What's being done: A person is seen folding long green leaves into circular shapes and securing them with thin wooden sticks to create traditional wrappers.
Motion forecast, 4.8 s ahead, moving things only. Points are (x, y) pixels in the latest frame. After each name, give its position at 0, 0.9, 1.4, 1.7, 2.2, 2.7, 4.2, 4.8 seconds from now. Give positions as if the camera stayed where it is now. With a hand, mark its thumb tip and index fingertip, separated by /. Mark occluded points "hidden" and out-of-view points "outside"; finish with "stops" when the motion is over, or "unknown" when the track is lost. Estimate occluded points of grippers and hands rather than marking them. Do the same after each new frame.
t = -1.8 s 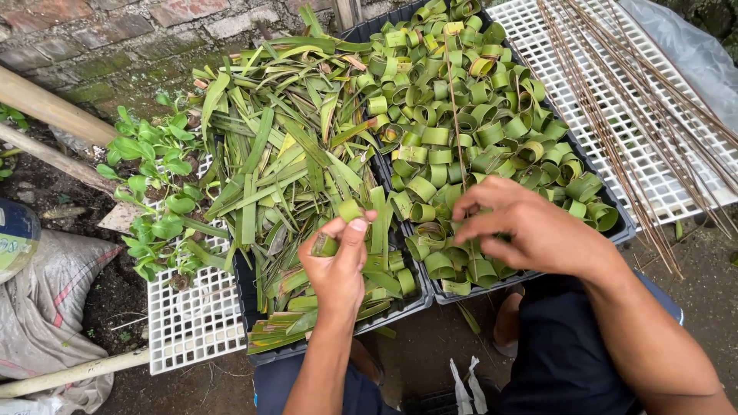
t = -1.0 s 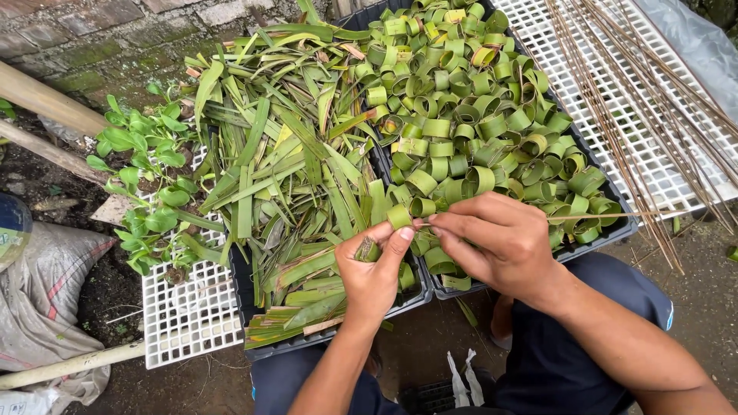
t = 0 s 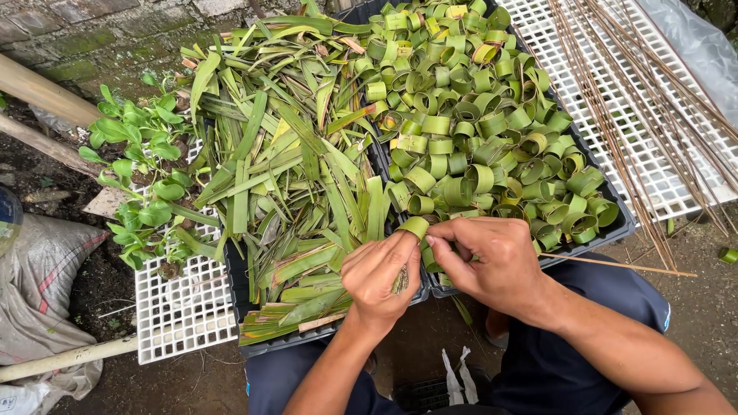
thin wooden stick: (560, 257) (543, 202) (542, 208) (534, 198) (524, 198) (518, 189) (536, 210) (511, 210)
bundle of green leaf strips: (398, 280) (379, 249) (374, 246) (377, 247) (377, 252) (376, 249) (381, 244) (365, 245)
light green leaf ring: (414, 228) (416, 209) (414, 211) (418, 213) (415, 224) (418, 231) (406, 217) (406, 240)
left hand: (409, 241)/(424, 233) (412, 224)/(414, 217) (410, 222)/(414, 220) (415, 227)/(418, 225) (404, 236)/(415, 237) (412, 237)/(418, 244) (402, 230)/(406, 227) (414, 254)/(418, 247)
right hand: (435, 235)/(428, 239) (437, 219)/(425, 221) (433, 219)/(422, 220) (427, 223)/(425, 223) (422, 233)/(424, 235) (429, 232)/(425, 236) (440, 225)/(432, 224) (458, 226)/(443, 232)

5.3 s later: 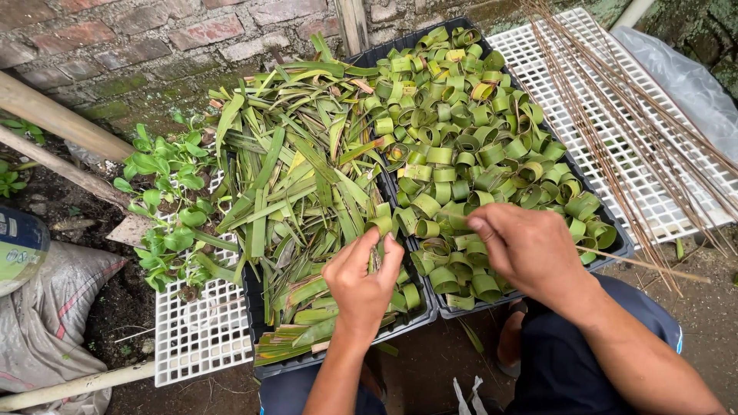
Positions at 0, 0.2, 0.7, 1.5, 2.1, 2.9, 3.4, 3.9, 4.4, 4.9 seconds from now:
thin wooden stick: (577, 248) (598, 229) (523, 151) (449, 178) stops
bundle of green leaf strips: (376, 258) (378, 264) (386, 282) (411, 287) (414, 290) (421, 292) (416, 296) (387, 278) (376, 254) (381, 257)
light green leaf ring: (381, 226) (424, 188) (427, 169) hidden hidden hidden hidden hidden hidden hidden
green leaf strip for a ring: hidden hidden hidden hidden hidden (421, 270) (434, 245) (445, 253) (419, 254) (428, 253)
left hand: (381, 236)/(388, 228) (426, 210)/(430, 203) (411, 165)/(416, 145) (394, 234)/(443, 248) (394, 228)/(435, 242) (410, 235)/(454, 254) (407, 229)/(449, 257) (373, 228)/(398, 214) (412, 252)/(412, 248) (426, 251)/(428, 244)
right hand: (476, 223)/(471, 230) (512, 179)/(505, 187) (501, 199)/(479, 204) (410, 274)/(412, 248) (405, 252)/(406, 252) (421, 247)/(419, 252) (473, 204)/(468, 204) (460, 197)/(452, 193) (449, 213)/(436, 184) (429, 229)/(427, 227)

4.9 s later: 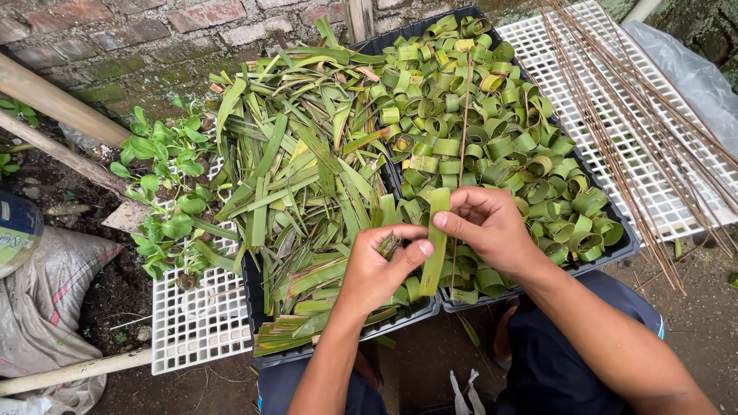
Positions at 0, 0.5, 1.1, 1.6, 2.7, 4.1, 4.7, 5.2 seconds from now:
thin wooden stick: (461, 168) (461, 168) (461, 168) (461, 168) (461, 168) (461, 168) (466, 172) (572, 233)
bundle of green leaf strips: (389, 246) (351, 229) (371, 244) hidden (381, 250) (381, 252) (356, 233) (383, 247)
green leaf strip for a ring: (436, 242) (387, 225) (409, 223) (416, 233) (421, 216) (417, 220) (388, 204) (415, 216)
left hand: (436, 241)/(437, 233) (384, 220)/(382, 213) (403, 224)/(408, 203) (397, 230)/(417, 221) (420, 229)/(426, 225) (422, 236)/(421, 223) (392, 217)/(396, 206) (417, 232)/(417, 222)
right hand: (437, 218)/(435, 217) (412, 265)/(397, 271) (418, 244)/(427, 176) (426, 245)/(430, 179) (434, 233)/(438, 203) (430, 232)/(427, 228) (442, 279)/(448, 294) (444, 226)/(438, 229)

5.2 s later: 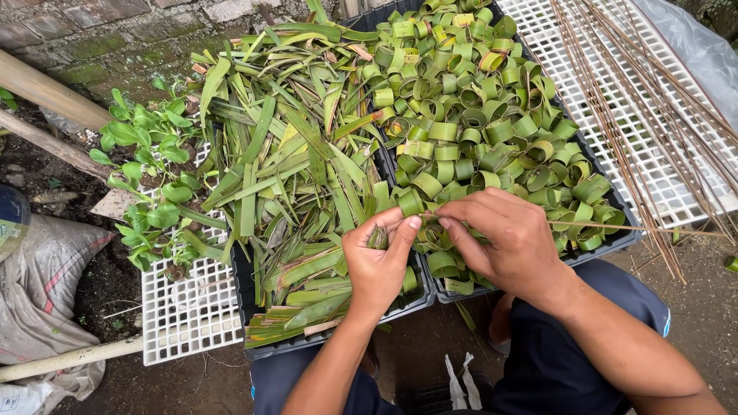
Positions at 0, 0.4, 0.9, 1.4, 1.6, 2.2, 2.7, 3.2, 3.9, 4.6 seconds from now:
thin wooden stick: (577, 224) (568, 252) (554, 262) (550, 205) (553, 203) (539, 193) (528, 189) (532, 190) (542, 203) (550, 207)
bundle of green leaf strips: (378, 237) (389, 252) (401, 262) (391, 246) (382, 239) (379, 238) (378, 241) (382, 240) (383, 246) (389, 247)
green leaf strip for a ring: (411, 204) (412, 209) (419, 215) (420, 202) (418, 202) (421, 208) (421, 221) (422, 219) (424, 219) (429, 218)
left hand: (413, 222)/(413, 210) (413, 224)/(423, 211) (414, 225)/(428, 215) (410, 219)/(416, 205) (413, 213)/(415, 206) (418, 220)/(420, 218) (412, 230)/(415, 239) (411, 225)/(419, 226) (406, 228)/(422, 228) (423, 230)/(426, 221)
right hand: (442, 216)/(435, 219) (441, 223)/(439, 227) (437, 221)/(431, 229) (440, 206)/(433, 209) (437, 207)/(430, 211) (431, 218)/(431, 218) (424, 228)/(426, 231) (438, 221)/(432, 220) (440, 221)/(437, 227) (441, 222)/(442, 229)

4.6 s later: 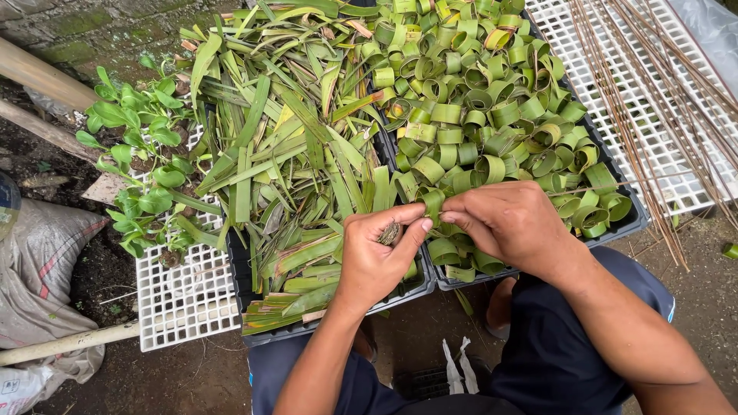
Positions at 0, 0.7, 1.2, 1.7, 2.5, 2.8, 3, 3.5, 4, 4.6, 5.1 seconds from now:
thin wooden stick: (559, 194) (570, 201) (571, 198) (568, 259) (610, 208) (602, 202) (605, 193) (622, 182) (380, 318) (327, 336) (344, 302)
bundle of green leaf strips: (391, 234) (385, 226) (390, 227) hidden hidden (372, 233) (378, 232) (444, 225) (220, 268) (219, 288) (244, 276)
green leaf strip for a ring: (434, 204) (418, 202) (416, 201) (389, 190) (404, 196) hidden hidden hidden hidden hidden hidden
left hand: (427, 216)/(430, 207) (427, 213)/(431, 206) (416, 211)/(430, 206) (390, 199)/(391, 197) (401, 211)/(412, 203) (455, 228)/(472, 228) (454, 230)/(478, 224) (475, 212)/(486, 192) (225, 239)/(274, 279) (207, 235)/(232, 278) (219, 224)/(236, 258)
right hand: (445, 208)/(446, 215) (447, 209)/(442, 215) (450, 209)/(443, 210) (446, 221)/(438, 219) (503, 170)/(500, 171) (503, 172)/(500, 180) (521, 158)/(518, 169) (541, 151)/(533, 155) (434, 260)/(411, 254) (411, 257)/(397, 238) (396, 262)/(407, 242)

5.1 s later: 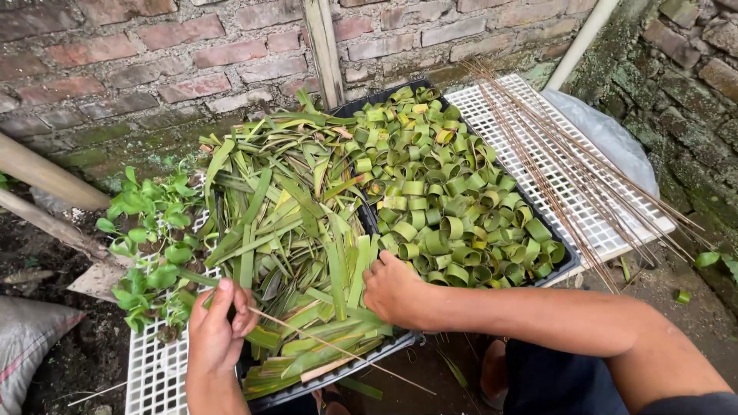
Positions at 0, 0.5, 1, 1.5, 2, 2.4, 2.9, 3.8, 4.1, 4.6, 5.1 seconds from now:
thin wooden stick: (337, 348) (351, 321) (347, 332) (349, 335) (348, 343) (335, 341) (416, 285) (586, 167) hidden hidden hidden
bundle of green leaf strips: (248, 329) (269, 300) (267, 316) (270, 316) (262, 323) (238, 326) (317, 301) (340, 300) (343, 299) (324, 306) (320, 301)
long brown wooden stick: hidden hidden hidden hidden hidden hidden hidden (589, 147) (589, 147) (589, 169) (593, 154)
left hand: (229, 282)/(242, 312) (248, 263)/(261, 294) (247, 272)/(259, 303) (255, 274)/(266, 305) (241, 270)/(255, 304) (184, 277)/(202, 309) (265, 239)/(284, 262) (295, 241)/(308, 251) (298, 244)/(309, 254) (281, 251)/(292, 261) (287, 248)/(295, 259)
right hand: (381, 313)/(389, 296) (406, 176)/(412, 149) (413, 332)/(388, 302) (412, 291)/(398, 265) (388, 287)/(388, 274) (399, 290)/(393, 262) (427, 327)/(391, 284) (577, 163)/(570, 151) (592, 159)/(597, 141) (586, 183)/(587, 184) (605, 167)/(600, 174)

